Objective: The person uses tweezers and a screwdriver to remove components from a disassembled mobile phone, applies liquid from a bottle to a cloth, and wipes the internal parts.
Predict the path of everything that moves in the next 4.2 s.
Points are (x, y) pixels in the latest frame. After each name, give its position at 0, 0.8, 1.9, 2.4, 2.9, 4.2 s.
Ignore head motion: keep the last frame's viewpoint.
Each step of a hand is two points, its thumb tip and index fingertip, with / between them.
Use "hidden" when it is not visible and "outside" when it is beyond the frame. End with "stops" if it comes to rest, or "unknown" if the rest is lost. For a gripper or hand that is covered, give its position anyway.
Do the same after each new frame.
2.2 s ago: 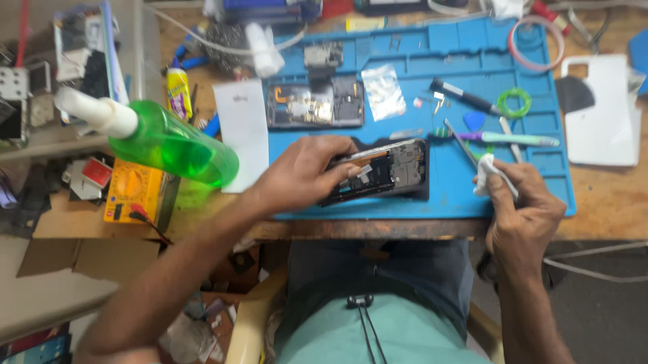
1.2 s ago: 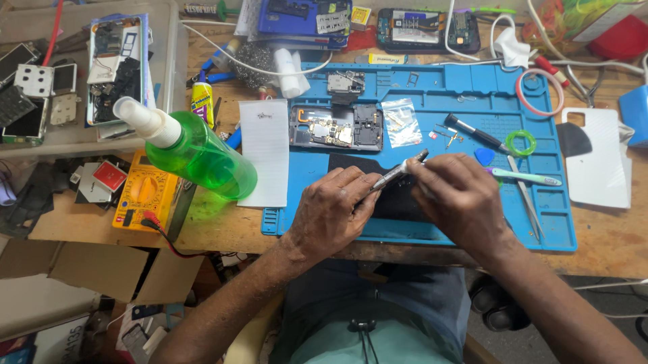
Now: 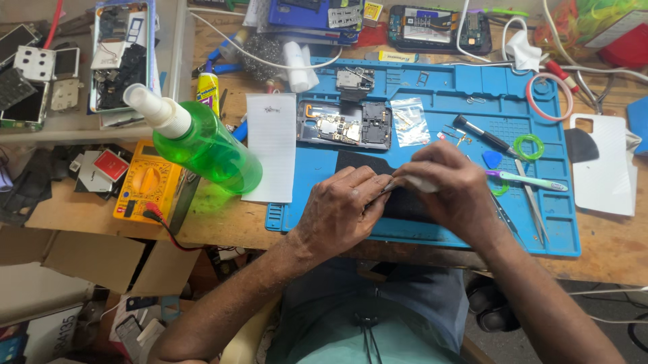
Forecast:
crumpled white wiping cloth: (417, 183) (444, 178) (437, 184) (434, 184) (433, 182) hidden
right hand: (410, 178)/(408, 164) (439, 182)/(435, 171) (422, 188)/(418, 183) (414, 189)/(412, 182) (420, 186)/(416, 179) (424, 193)/(410, 182)

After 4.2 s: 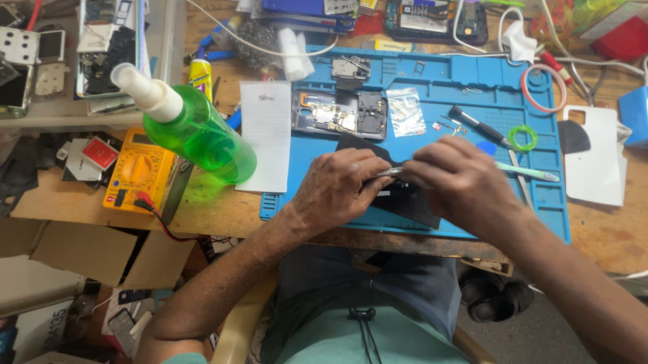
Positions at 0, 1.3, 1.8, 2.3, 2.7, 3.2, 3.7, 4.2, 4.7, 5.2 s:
disassembled phone frame: (390, 174) (409, 173) (407, 169) (408, 171) (405, 168) stops
crumpled white wiping cloth: hidden (443, 186) (456, 213) stops
long thin metal tool: hidden (500, 200) (500, 200) (607, 181) (470, 226) (459, 225) (448, 231) (448, 232) (456, 228) (452, 232)
left hand: (389, 184)/(384, 175) (404, 195)/(402, 165) (393, 188)/(395, 165) (399, 186)/(400, 169) (393, 182)/(393, 165) stops
right hand: (424, 182)/(410, 172) (416, 178)/(419, 172) (503, 214)/(515, 190) (540, 195)/(553, 185) (419, 195)/(427, 184) (411, 194)/(419, 184) (407, 192)/(418, 188) (410, 191)/(420, 188) stops

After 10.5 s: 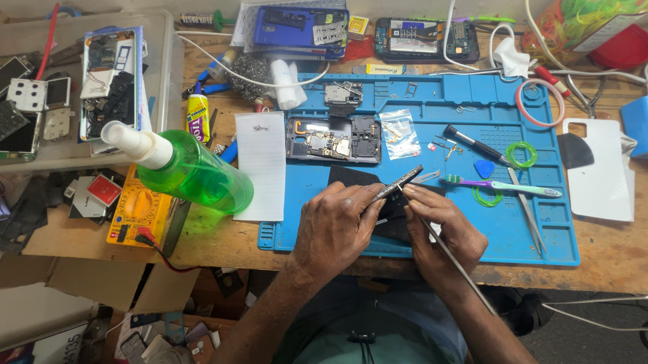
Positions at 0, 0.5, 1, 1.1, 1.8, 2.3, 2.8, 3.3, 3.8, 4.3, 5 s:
long thin metal tool: (447, 251) (441, 255) (438, 254) (438, 256) (438, 255) (439, 258) (436, 257) (439, 255) (432, 258) (435, 255) (444, 252)
right hand: (404, 209)/(412, 204) (399, 211)/(409, 207) (394, 212)/(403, 209) (394, 213)/(403, 210) (395, 214)/(405, 210) (395, 216)/(402, 212) (394, 216)/(403, 212) (396, 216)/(405, 211) (393, 216)/(402, 213) (394, 215)/(404, 211) (399, 217)/(406, 212)

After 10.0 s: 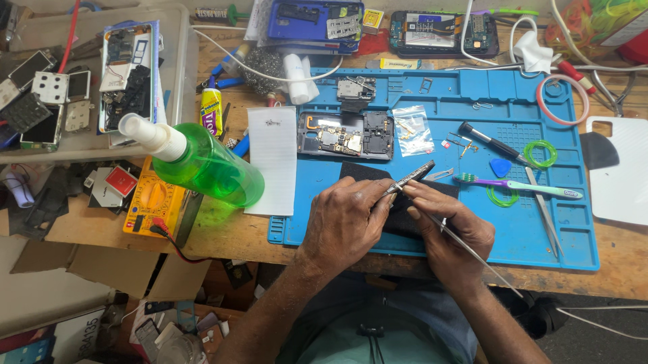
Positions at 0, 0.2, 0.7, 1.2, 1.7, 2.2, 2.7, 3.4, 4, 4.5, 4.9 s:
long thin metal tool: (460, 241) (461, 242) (448, 255) (450, 254) (448, 255) (447, 255) (450, 256) (459, 251) (457, 256) (464, 249) (456, 250)

